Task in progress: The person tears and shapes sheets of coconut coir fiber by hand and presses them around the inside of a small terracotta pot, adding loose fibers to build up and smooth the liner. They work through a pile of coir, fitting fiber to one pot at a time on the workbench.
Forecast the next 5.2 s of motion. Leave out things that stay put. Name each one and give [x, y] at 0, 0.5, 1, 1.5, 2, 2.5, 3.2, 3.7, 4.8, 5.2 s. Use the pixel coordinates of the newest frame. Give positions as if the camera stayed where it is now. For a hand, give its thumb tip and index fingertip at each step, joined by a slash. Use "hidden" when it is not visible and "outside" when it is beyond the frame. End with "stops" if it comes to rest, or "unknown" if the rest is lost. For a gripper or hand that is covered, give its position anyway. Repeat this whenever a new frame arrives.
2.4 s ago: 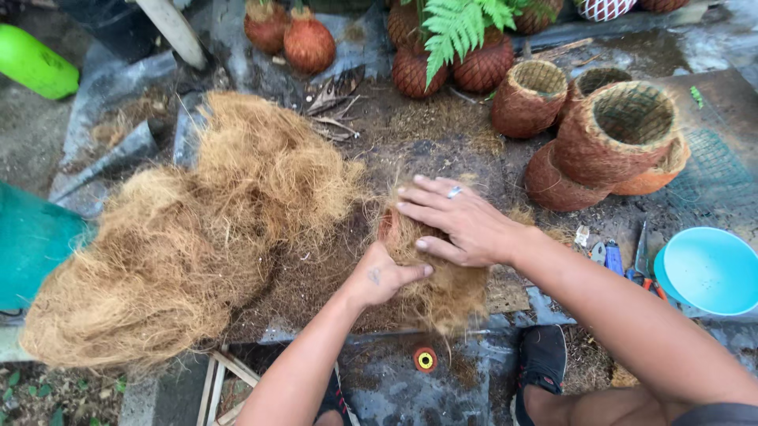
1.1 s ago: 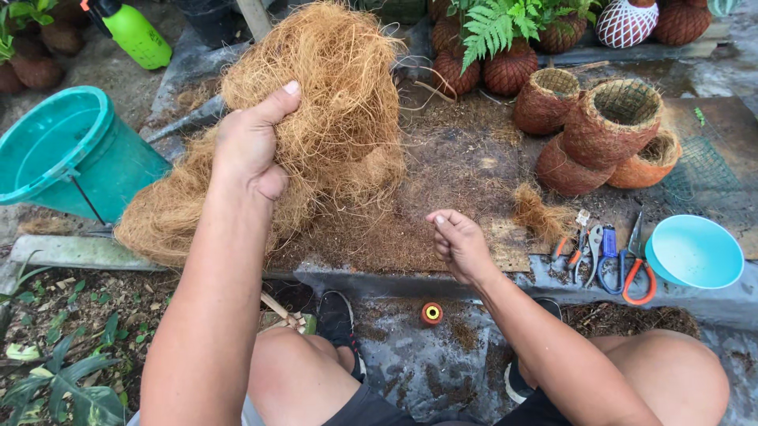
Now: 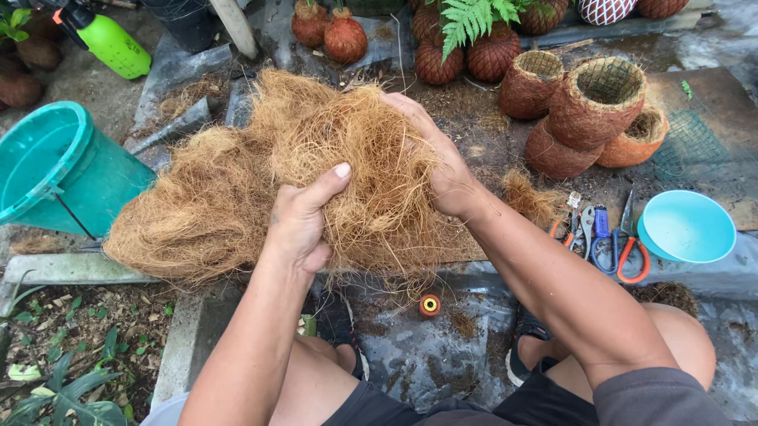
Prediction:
coir-wrapped terracotta pot: [361, 172] [338, 109] [287, 109] [393, 215] [410, 198] [408, 198] [406, 201] [404, 192] [437, 238] [437, 251]
left hand: [344, 173]/[349, 162] [309, 103]/[315, 91] [278, 107]/[274, 111] [389, 198]/[387, 197] [422, 216]/[411, 205] [415, 212]/[405, 203] [420, 220]/[412, 207] [424, 219]/[418, 208] [436, 265]/[430, 229] [432, 265]/[430, 234]
right hand: [433, 173]/[383, 101] [437, 100]/[411, 95] [406, 230]/[405, 225] [464, 291]/[470, 288] [443, 207]/[457, 197] [456, 200]/[458, 186] [434, 224]/[431, 208] [423, 218]/[426, 179] [450, 218]/[423, 174] [437, 208]/[413, 194]

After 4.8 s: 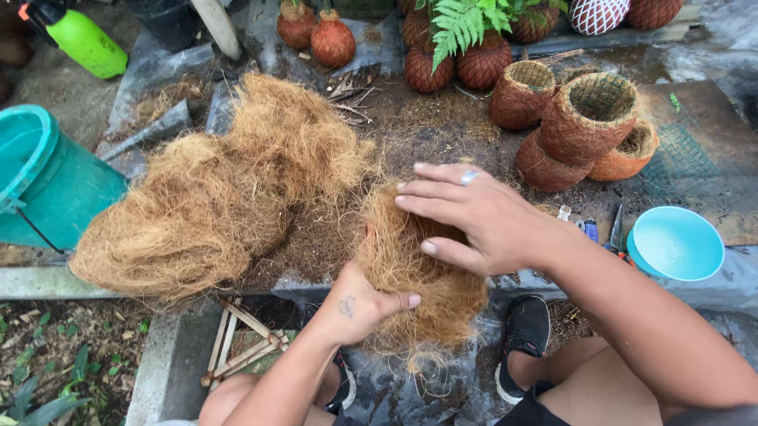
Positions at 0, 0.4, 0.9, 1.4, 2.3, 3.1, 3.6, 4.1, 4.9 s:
coir-wrapped terracotta pot: [420, 270] [421, 279] [332, 167] [292, 166] [354, 204] [314, 198] [371, 256] [330, 217] [344, 225]
left hand: [419, 297]/[414, 257] [416, 297]/[414, 261] [305, 164]/[310, 147] [295, 167]/[292, 158] [360, 255]/[352, 215] [323, 232]/[313, 203] [356, 308]/[350, 240] [336, 264]/[332, 238] [359, 254]/[343, 268]
right hand: [434, 250]/[405, 202] [422, 233]/[397, 216] [401, 215]/[381, 219] [380, 295]/[386, 289] [442, 212]/[425, 201] [382, 300]/[378, 301] [399, 176]/[396, 175] [413, 311]/[412, 304] [387, 351]/[378, 343]

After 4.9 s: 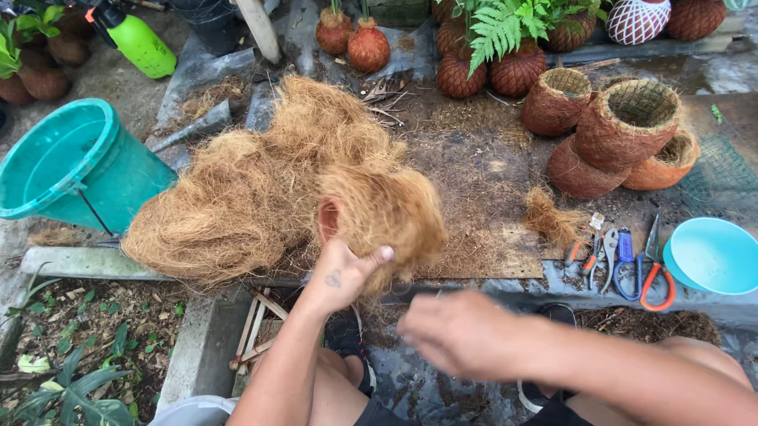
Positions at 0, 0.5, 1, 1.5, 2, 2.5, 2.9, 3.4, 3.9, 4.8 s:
coir-wrapped terracotta pot: [381, 222] [428, 280] [360, 215] [418, 277] [409, 253] [346, 212] [338, 226] [305, 181] [377, 213] [443, 274]
left hand: [395, 251]/[378, 265] [391, 310]/[400, 244] [374, 244]/[363, 216] [379, 302]/[393, 266] [377, 278]/[385, 234] [328, 244]/[329, 230] [271, 236]/[284, 207] [310, 217]/[305, 197] [379, 259]/[376, 214] [398, 305]/[411, 255]
right hand: [421, 347]/[413, 338] [441, 201]/[440, 208] [419, 340]/[410, 338] [462, 148]/[461, 144] [423, 216]/[420, 219] [415, 226]/[410, 228] [446, 215]/[445, 219] [419, 299]/[415, 293] [450, 315]/[445, 317] [468, 166]/[467, 167]

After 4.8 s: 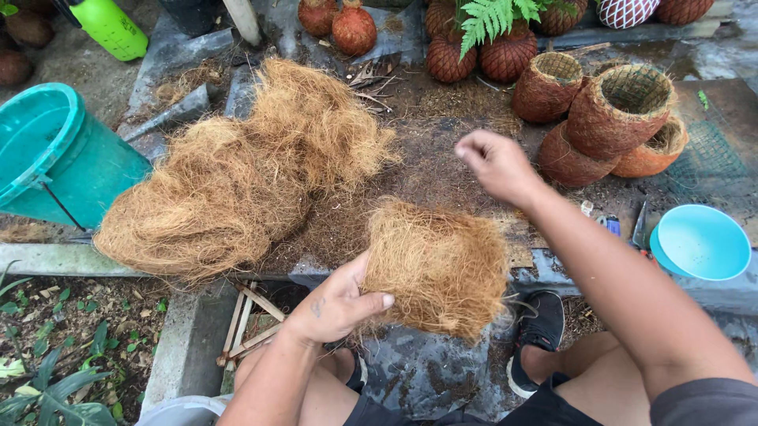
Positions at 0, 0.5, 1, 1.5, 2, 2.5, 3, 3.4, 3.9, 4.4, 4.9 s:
coir-wrapped terracotta pot: [436, 267] [403, 231] [358, 202] [425, 239] [359, 189] [359, 195] [442, 284] [360, 192] [420, 259] [367, 215] [414, 259]
left hand: [390, 301]/[403, 248] [360, 239]/[368, 208] [312, 223]/[315, 190] [370, 260]/[379, 218] [317, 212]/[315, 179] [363, 247]/[344, 193] [378, 305]/[398, 257] [343, 225]/[332, 185] [369, 286]/[382, 239] [342, 245]/[343, 199] [365, 285]/[375, 239]
right hand: [460, 155]/[459, 156] [421, 243]/[414, 220] [465, 261]/[457, 219] [484, 167]/[461, 172] [417, 246]/[406, 249] [447, 300]/[430, 285] [484, 152]/[475, 153] [401, 305]/[399, 306] [445, 180]/[442, 178] [405, 331]/[403, 326] [416, 200]/[414, 200]

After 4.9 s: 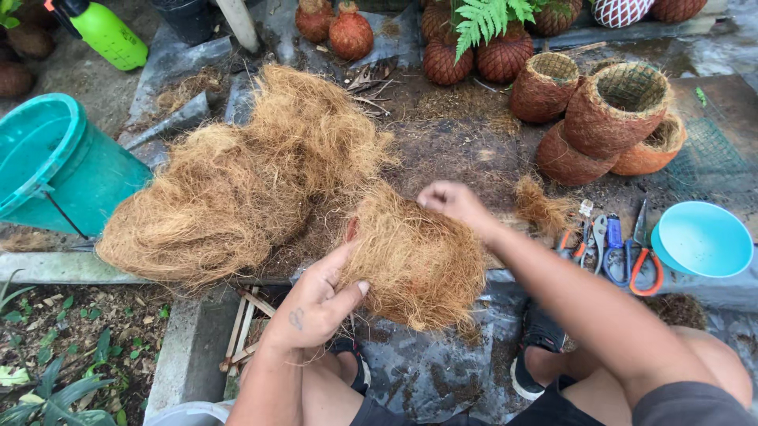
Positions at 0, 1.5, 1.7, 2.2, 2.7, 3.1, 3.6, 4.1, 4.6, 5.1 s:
coir-wrapped terracotta pot: [415, 260] [374, 232] [396, 247] [363, 219] [381, 244] [350, 219] [372, 241] [362, 220] [406, 267] [351, 214]
left hand: [365, 287]/[376, 241] [344, 264]/[342, 218] [356, 277]/[361, 231] [330, 254]/[324, 210] [334, 271]/[337, 227] [313, 247]/[305, 204] [329, 263]/[330, 217] [333, 246]/[324, 202] [363, 290]/[379, 244] [351, 248]/[339, 201]
right hand: [416, 201]/[414, 201] [440, 226]/[434, 214] [434, 182]/[428, 177] [402, 320]/[395, 317] [434, 183]/[429, 184] [407, 306]/[401, 302] [433, 181]/[428, 186] [398, 318]/[395, 317] [432, 176]/[425, 177] [391, 331]/[388, 324]

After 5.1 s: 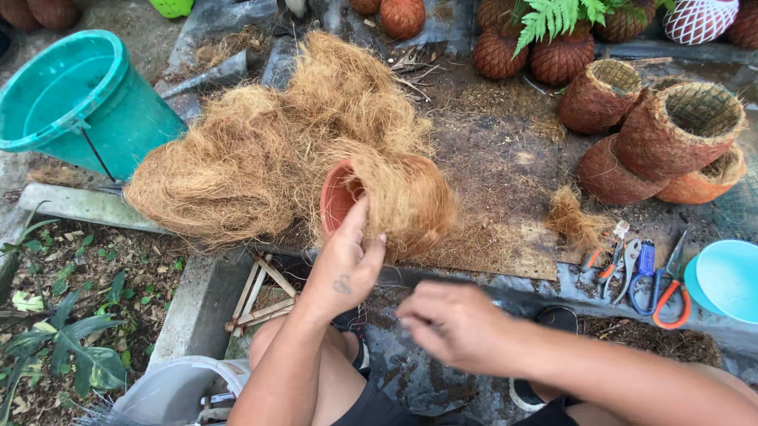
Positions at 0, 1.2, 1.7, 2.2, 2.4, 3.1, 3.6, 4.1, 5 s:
coir-wrapped terracotta pot: [388, 204] [413, 214] [435, 255] [396, 253] [411, 281] [410, 299] [406, 290] [461, 268] [465, 330]
left hand: [383, 238]/[378, 188] [393, 267]/[403, 219] [380, 286]/[402, 246] [343, 270]/[363, 255] [337, 278]/[360, 263] [347, 272]/[373, 253] [343, 260]/[369, 228] [409, 226]/[421, 200] [456, 321]/[451, 303]
right hand: [410, 327]/[408, 320] [440, 271]/[428, 259] [512, 173]/[511, 173] [596, 173]/[589, 164] [572, 168]/[567, 161] [546, 152]/[542, 163] [489, 242]/[478, 194] [492, 192]/[464, 199] [460, 313]/[466, 283]

